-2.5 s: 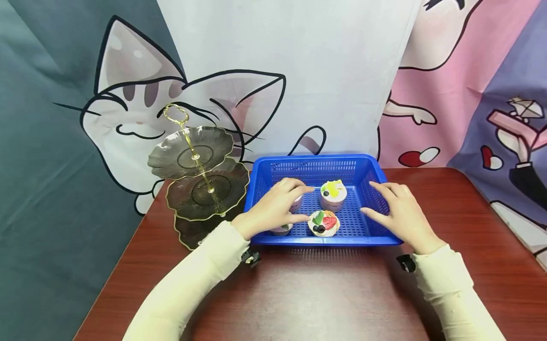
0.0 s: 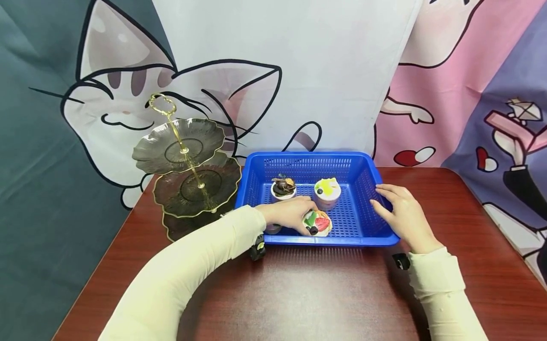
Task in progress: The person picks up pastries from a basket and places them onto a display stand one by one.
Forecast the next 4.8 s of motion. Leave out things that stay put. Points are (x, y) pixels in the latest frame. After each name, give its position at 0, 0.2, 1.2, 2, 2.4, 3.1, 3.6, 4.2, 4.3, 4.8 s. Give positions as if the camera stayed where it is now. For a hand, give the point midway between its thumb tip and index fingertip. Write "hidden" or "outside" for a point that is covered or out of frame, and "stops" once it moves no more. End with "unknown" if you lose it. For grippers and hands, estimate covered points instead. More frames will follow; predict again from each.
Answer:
cupcake with strawberry slices and dark berries: (317, 224) (318, 223) (318, 218) (300, 209) (279, 209) (236, 192) (210, 182) (206, 182) stops
left hand: (314, 226) (315, 225) (316, 220) (299, 212) (279, 211) (235, 197) (208, 185) (203, 187) stops

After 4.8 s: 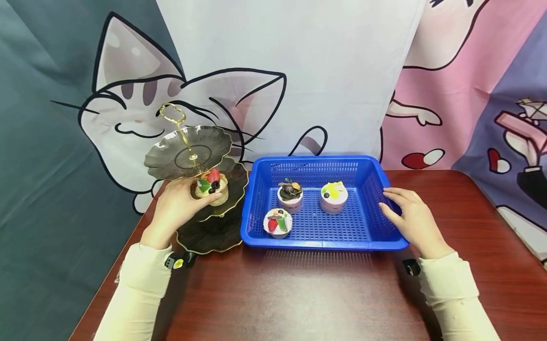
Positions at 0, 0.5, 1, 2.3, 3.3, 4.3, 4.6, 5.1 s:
pink cupcake with strawberry and mint leaf: (277, 224) (277, 224) (277, 224) (277, 224) (282, 220) (282, 210) (282, 207) (271, 207)
left hand: (207, 191) (205, 186) (241, 207) (282, 220) (280, 225) (285, 214) stops

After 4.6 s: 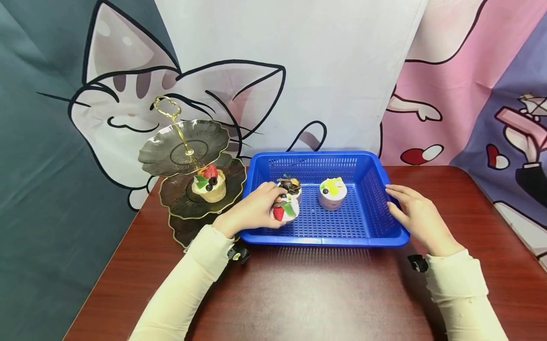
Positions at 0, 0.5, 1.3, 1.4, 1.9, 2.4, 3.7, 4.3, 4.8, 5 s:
pink cupcake with strawberry and mint leaf: (285, 209) (279, 210) (272, 214) (270, 215) (256, 215) (224, 218) (171, 186) (179, 183) stops
left hand: (285, 209) (281, 209) (274, 214) (273, 215) (260, 217) (227, 218) (171, 178) (178, 178) stops

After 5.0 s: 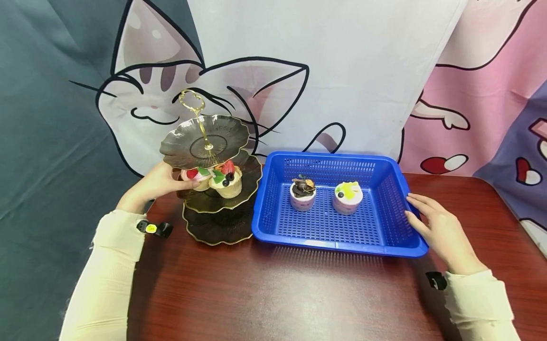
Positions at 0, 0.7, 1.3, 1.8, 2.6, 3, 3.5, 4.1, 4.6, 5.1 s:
left hand: (195, 170) (175, 176) (168, 184) (197, 206) (282, 234) (302, 225) (316, 207) (338, 184) (349, 185) (347, 193)

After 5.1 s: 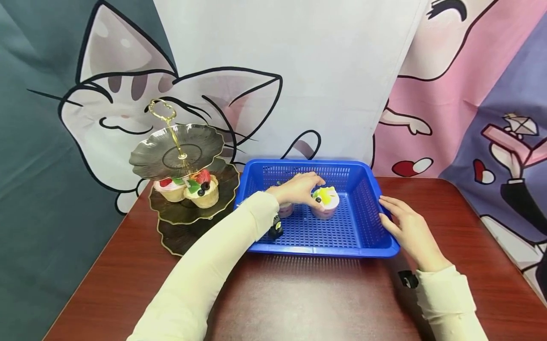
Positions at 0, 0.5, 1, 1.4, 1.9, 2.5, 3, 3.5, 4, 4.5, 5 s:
cupcake with yellow fruit and blueberry: (325, 201) (326, 201) (325, 201) (324, 200) (325, 194) (327, 192) (326, 191) (329, 193) (328, 193) (298, 182) (236, 155)
left hand: (324, 197) (326, 200) (325, 199) (324, 198) (325, 193) (326, 191) (326, 190) (327, 193) (327, 193) (298, 182) (235, 154)

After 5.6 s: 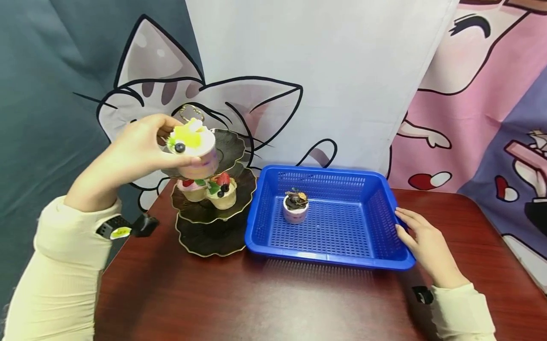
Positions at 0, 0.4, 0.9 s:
cupcake with yellow fruit and blueberry: (193, 147) (168, 142) (170, 127)
left hand: (189, 146) (164, 139) (165, 123)

